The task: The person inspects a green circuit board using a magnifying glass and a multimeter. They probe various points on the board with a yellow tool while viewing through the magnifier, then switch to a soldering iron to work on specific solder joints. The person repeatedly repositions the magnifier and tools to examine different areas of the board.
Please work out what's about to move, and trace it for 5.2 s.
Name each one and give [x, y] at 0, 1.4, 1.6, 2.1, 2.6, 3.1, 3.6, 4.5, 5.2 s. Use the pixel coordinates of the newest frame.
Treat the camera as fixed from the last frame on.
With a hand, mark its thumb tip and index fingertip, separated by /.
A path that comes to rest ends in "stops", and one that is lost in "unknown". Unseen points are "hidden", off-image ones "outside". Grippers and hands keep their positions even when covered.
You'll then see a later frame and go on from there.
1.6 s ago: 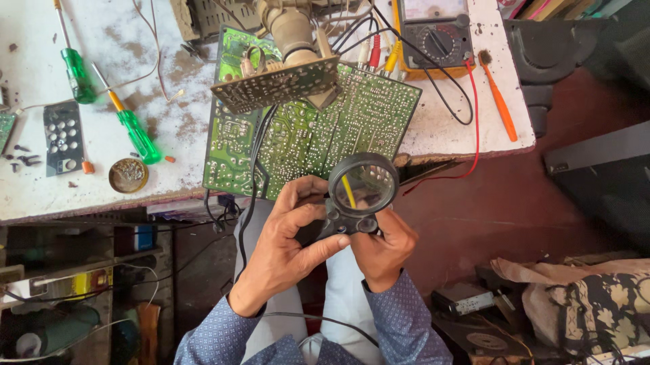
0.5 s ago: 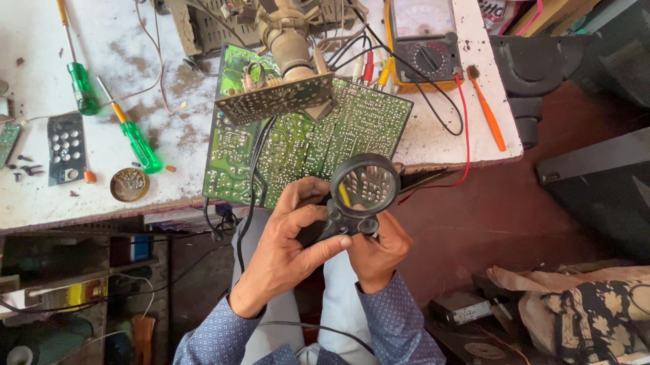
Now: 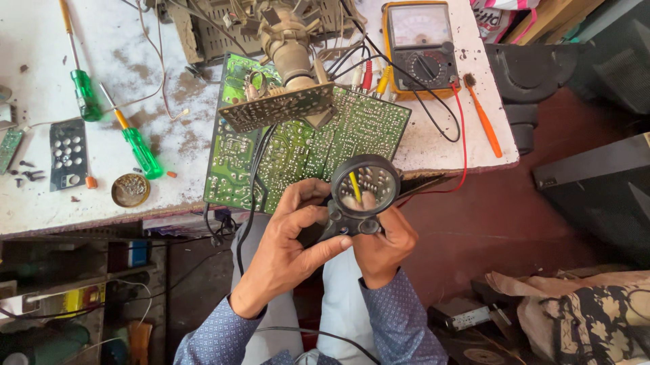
black magnifying glass: [352, 203] [360, 196] [362, 195] [364, 197] [364, 197] [362, 197] [362, 197] [346, 200] [71, 181]
small yellow screwdriver: [356, 190] [369, 182] [381, 180] [384, 177] [374, 180] [368, 178] [365, 182] [361, 188] [126, 191]
left hand: [349, 247]/[338, 220] [353, 241]/[346, 214] [356, 240]/[347, 213] [357, 240]/[348, 213] [356, 240]/[345, 214] [354, 240]/[342, 212] [352, 239]/[342, 212] [333, 243]/[320, 215] [139, 195]/[91, 205]
right hand: [358, 197]/[364, 186] [371, 196]/[376, 184] [382, 189]/[376, 193] [386, 188]/[380, 183] [362, 190]/[379, 181] [360, 195]/[375, 179] [346, 213]/[356, 192] [368, 221]/[373, 216] [143, 204]/[129, 191]

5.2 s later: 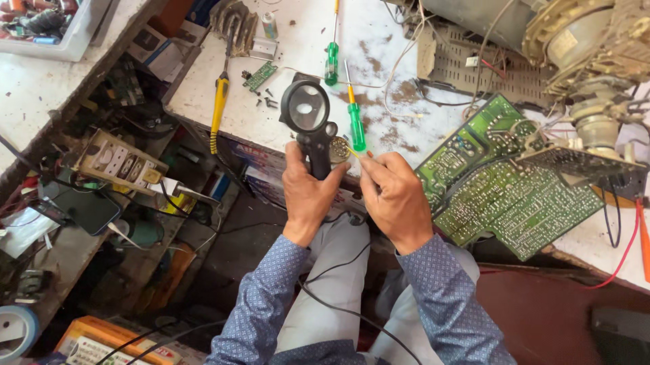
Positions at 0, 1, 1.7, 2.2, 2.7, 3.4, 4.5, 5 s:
black magnifying glass: [311, 126] [312, 133] [548, 267] [549, 269] [537, 270] [536, 276] [538, 280] [540, 280]
small yellow screwdriver: [357, 156] [400, 190] [546, 262] [535, 261] [524, 263] [521, 269] [518, 272] [530, 275]
left hand: [347, 161]/[310, 150] [344, 166]/[314, 151] [535, 300]/[519, 271] [536, 304]/[521, 275] [526, 305]/[513, 275] [525, 309]/[513, 279] [522, 312]/[516, 279] [524, 314]/[520, 279]
right hand: [363, 172]/[361, 157] [417, 202]/[409, 192] [538, 281]/[549, 278] [527, 285]/[538, 277] [513, 288]/[525, 280] [511, 291]/[523, 286] [516, 292]/[526, 288] [528, 288]/[526, 287]

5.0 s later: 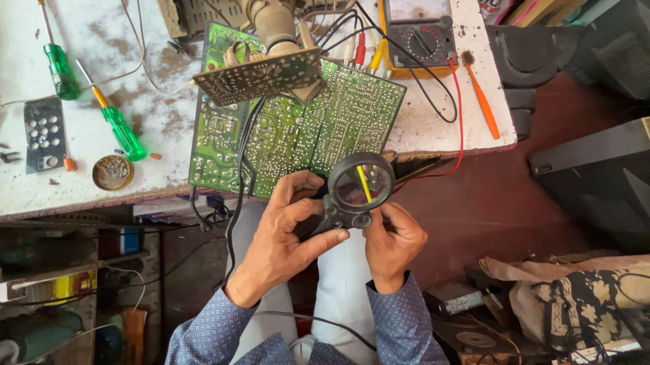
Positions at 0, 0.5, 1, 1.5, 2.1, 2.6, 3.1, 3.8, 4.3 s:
black magnifying glass: [348, 200] [350, 200] [348, 200] [349, 201] [350, 201] [350, 197] [351, 197] [350, 192] [331, 194]
small yellow screwdriver: [367, 190] [357, 191] [351, 195] [358, 194] [361, 191] [364, 185] [364, 182] [358, 183] [376, 172]
left hand: [344, 241]/[330, 209] [344, 239]/[329, 212] [344, 240]/[330, 211] [343, 239]/[328, 212] [344, 241]/[328, 212] [345, 239]/[329, 213] [347, 239]/[330, 211] [345, 233]/[326, 206] [323, 236]/[299, 215]
right hand: [369, 203]/[369, 202] [357, 211]/[364, 201] [356, 216]/[360, 210] [359, 212]/[364, 209] [361, 209]/[365, 205] [362, 206]/[367, 202] [358, 203]/[363, 197] [361, 202]/[367, 198] [371, 193]/[376, 196]

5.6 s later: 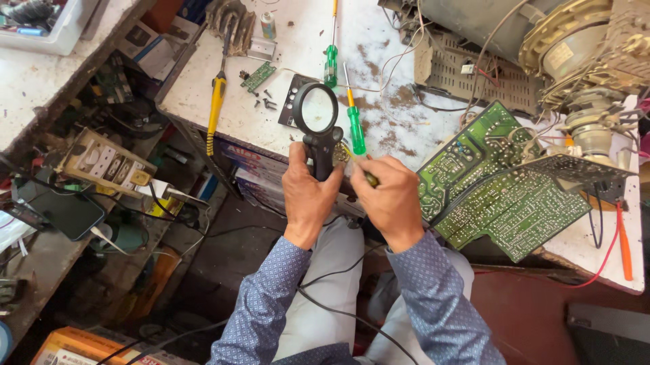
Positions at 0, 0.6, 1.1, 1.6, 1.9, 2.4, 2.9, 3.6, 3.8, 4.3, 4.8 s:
black magnifying glass: [318, 130] [378, 189] [556, 265] [555, 265] [554, 266] [554, 266] [554, 268] [549, 268] [547, 268] [547, 272] [546, 273]
small yellow screwdriver: [364, 170] [498, 253] [552, 259] [547, 258] [552, 259] [552, 261] [562, 261] [542, 264] [548, 265] [542, 267] [534, 269]
left hand: [340, 161]/[314, 152] [396, 225]/[385, 212] [546, 299]/[525, 267] [542, 300]/[530, 269] [542, 301]/[528, 270] [542, 301]/[528, 269] [540, 302]/[531, 270] [535, 301]/[525, 269] [534, 302]/[525, 270] [534, 305]/[526, 271] [530, 306]/[526, 273]
right hand: [357, 168]/[360, 160] [510, 268]/[496, 254] [536, 277]/[545, 278] [529, 280]/[542, 281] [531, 278]/[545, 277] [533, 280]/[546, 279] [538, 278]/[552, 276] [523, 284]/[537, 283] [527, 282]/[541, 283] [528, 286]/[537, 286] [524, 285]/[530, 286]

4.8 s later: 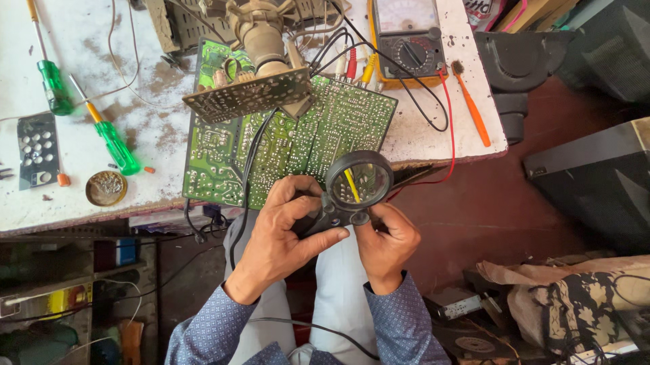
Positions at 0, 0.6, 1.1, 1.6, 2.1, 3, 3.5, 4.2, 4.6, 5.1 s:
black magnifying glass: [346, 198] [347, 201] [347, 204] [328, 215] [70, 341] [30, 364] [30, 342] [81, 307] [267, 224] [345, 187]
small yellow screwdriver: [354, 191] [349, 196] [346, 198] [363, 200] [155, 124] [132, 130] stops
yellow soldering iron: hidden hidden hidden outside outside [60, 258] [83, 239] [252, 243] [460, 261] [456, 247]
left hand: [343, 239]/[326, 209] [341, 241]/[323, 212] [339, 242]/[321, 213] [320, 256]/[297, 226] [103, 357]/[98, 344] outside/[66, 358] [66, 359]/[65, 345] [112, 339]/[111, 319] [269, 268]/[257, 241] [341, 230]/[321, 205]
right hand: [361, 208]/[366, 206] [353, 221]/[361, 218] [350, 221]/[358, 218] [358, 223]/[367, 216] [130, 141]/[152, 139] [105, 241]/[126, 242] [116, 212]/[120, 202] [286, 203]/[273, 223] [492, 253]/[465, 245] [470, 239]/[460, 242]

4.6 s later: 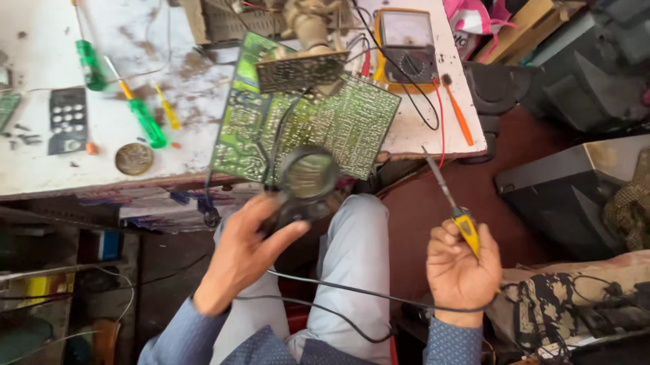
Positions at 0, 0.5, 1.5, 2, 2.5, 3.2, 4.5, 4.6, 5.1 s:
black magnifying glass: [301, 192] [372, 162] [365, 161] stops
yellow soldering iron: [464, 227] [459, 218] [424, 187] stops
left hand: [301, 230]/[289, 208] [368, 196]/[350, 177] [362, 197]/[345, 180] [359, 196]/[342, 179] [359, 195]/[338, 180] stops
right hand: [487, 227]/[465, 220] [467, 218]/[459, 221] [433, 186]/[426, 189] [430, 187]/[424, 185] stops

